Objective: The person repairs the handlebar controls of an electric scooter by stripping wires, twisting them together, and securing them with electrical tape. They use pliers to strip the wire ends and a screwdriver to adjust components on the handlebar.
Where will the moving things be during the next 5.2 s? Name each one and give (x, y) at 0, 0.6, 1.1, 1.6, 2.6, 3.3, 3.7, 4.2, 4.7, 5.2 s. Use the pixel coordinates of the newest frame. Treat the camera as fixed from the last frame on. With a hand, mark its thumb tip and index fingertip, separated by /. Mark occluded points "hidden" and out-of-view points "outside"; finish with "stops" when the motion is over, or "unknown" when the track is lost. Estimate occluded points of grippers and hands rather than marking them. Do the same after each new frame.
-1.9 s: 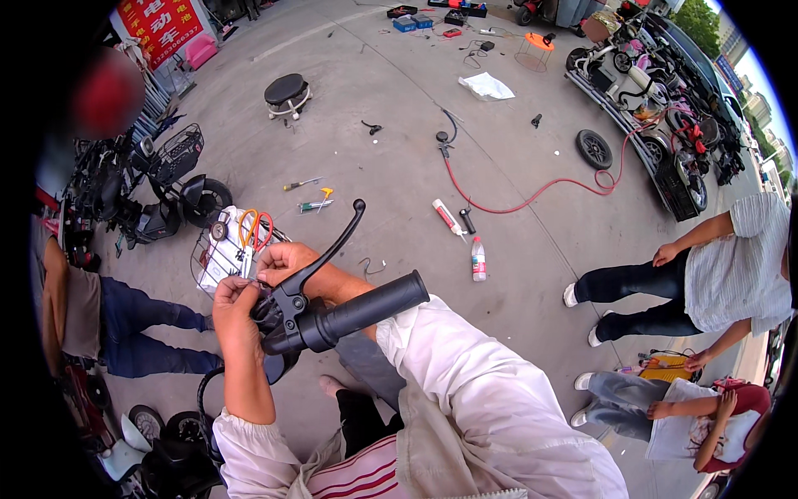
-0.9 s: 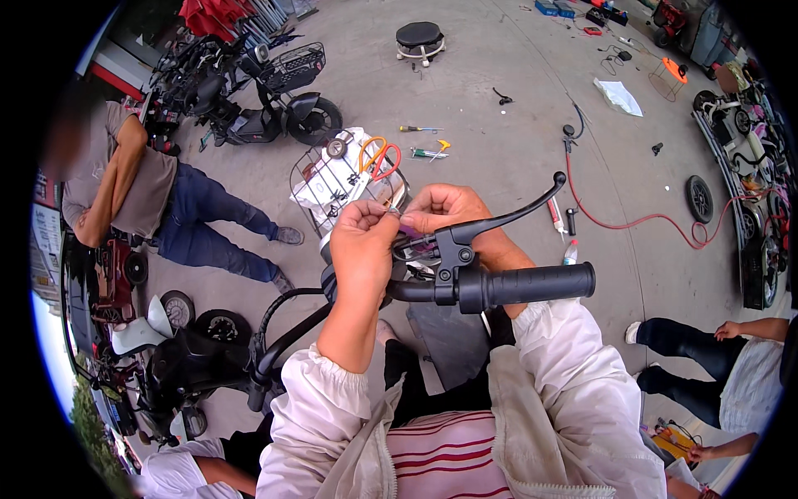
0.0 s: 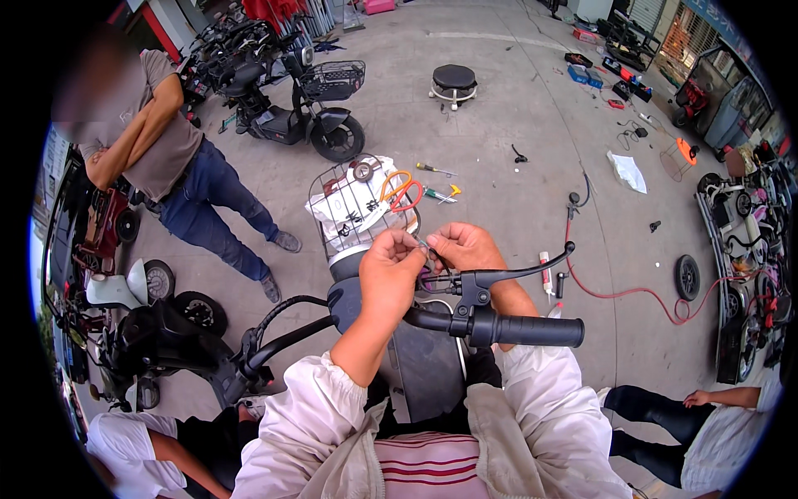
right hand: (429, 236)/(427, 244) (431, 238)/(426, 244) (433, 244)/(428, 247) (430, 253)/(425, 250) (422, 249)/(416, 238) (420, 247)/(417, 244) (427, 236)/(415, 225) (426, 245)/(422, 240) (433, 239)/(422, 244) (428, 244)/(422, 247)

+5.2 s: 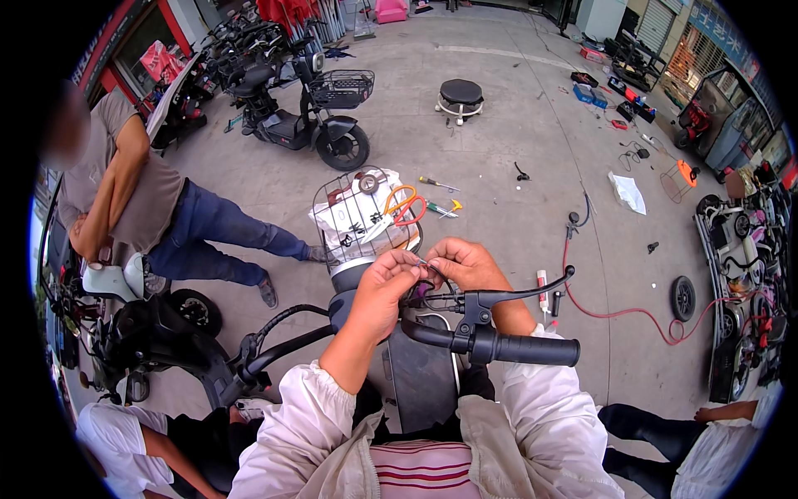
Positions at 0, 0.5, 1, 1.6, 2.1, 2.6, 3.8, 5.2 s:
left hand: (416, 270)/(416, 260) (413, 262)/(418, 261) (420, 252)/(430, 258) (423, 256)/(428, 259) (423, 263)/(417, 253) (425, 266)/(422, 260) (407, 263)/(405, 267) (418, 271)/(412, 260)
right hand: (432, 261)/(426, 263) (519, 258)/(499, 261) (446, 246)/(439, 235) (436, 251)/(440, 257) (438, 262)/(435, 250) (435, 266)/(439, 256) (436, 265)/(437, 252) (430, 268)/(436, 260)

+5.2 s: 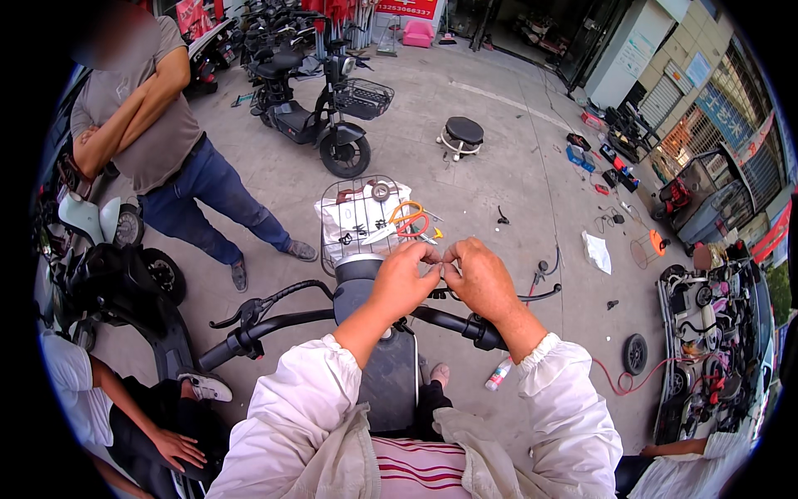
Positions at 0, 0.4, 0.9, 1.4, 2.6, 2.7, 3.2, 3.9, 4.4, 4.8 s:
left hand: (437, 268)/(433, 259) (435, 271)/(432, 261) (436, 269)/(434, 257) (441, 267)/(439, 260) (430, 253)/(424, 243) (425, 246)/(419, 236) (426, 263)/(426, 261) (432, 269)/(430, 262) stops

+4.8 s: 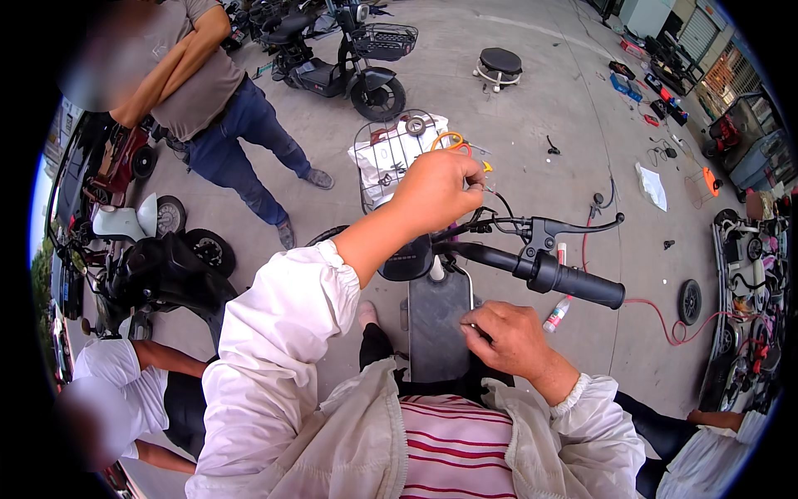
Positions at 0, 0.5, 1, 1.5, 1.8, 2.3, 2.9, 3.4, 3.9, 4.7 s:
right hand: (470, 329)/(473, 322) (528, 203)/(527, 191) (488, 186)/(485, 186) (487, 189)/(489, 190) (488, 191)/(487, 190) (487, 192)/(487, 189) (486, 187)/(487, 188) (506, 187)/(503, 178) (497, 201)/(499, 192) (506, 194)/(512, 189)

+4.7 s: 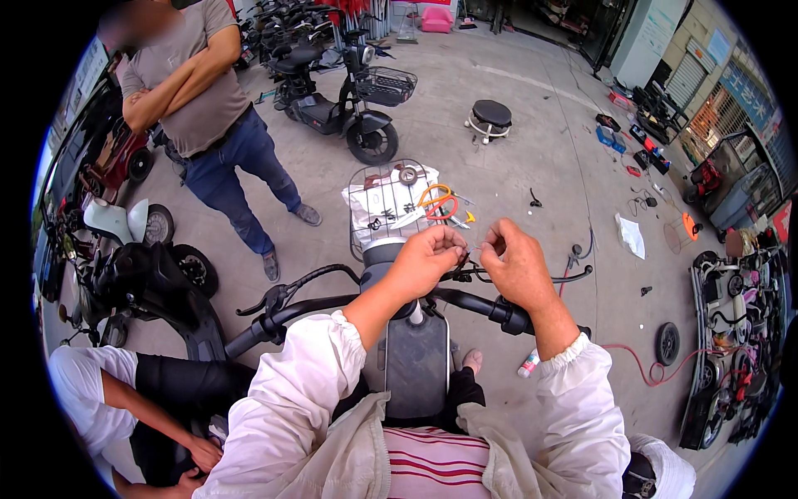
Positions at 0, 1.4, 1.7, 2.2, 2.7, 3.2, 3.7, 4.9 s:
left hand: (462, 251)/(465, 243) (473, 252)/(471, 246) (472, 255)/(471, 251) (473, 254)/(475, 260) (469, 247)/(475, 256) (466, 242)/(467, 237) (466, 258)/(458, 229) (459, 243)/(463, 242)

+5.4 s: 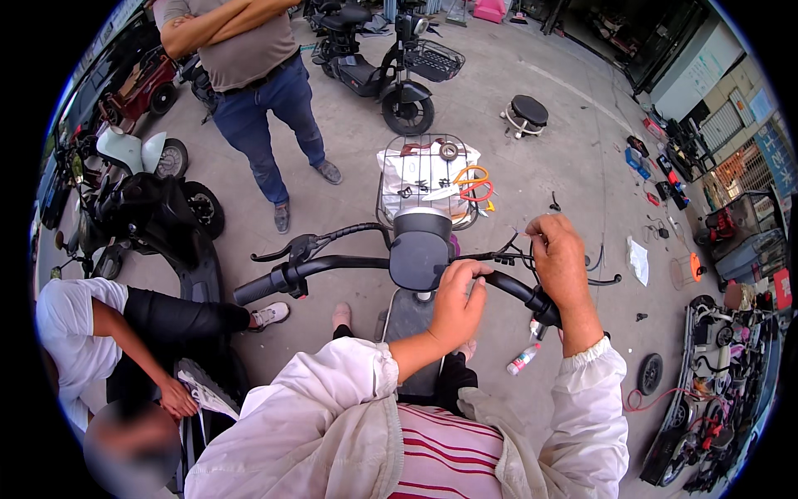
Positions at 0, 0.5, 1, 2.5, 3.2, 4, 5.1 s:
left hand: (482, 280)/(485, 267) (510, 240)/(514, 232) (514, 237)/(515, 231) (505, 245)/(503, 243) (517, 231)/(514, 233) (515, 231)/(516, 235) (504, 227)/(512, 226)
right hand: (541, 236)/(536, 230) (532, 236)/(529, 229) (533, 236)/(534, 232) (547, 251)/(547, 249) (539, 242)/(542, 241) (527, 236)/(529, 230) (548, 228)/(548, 230)

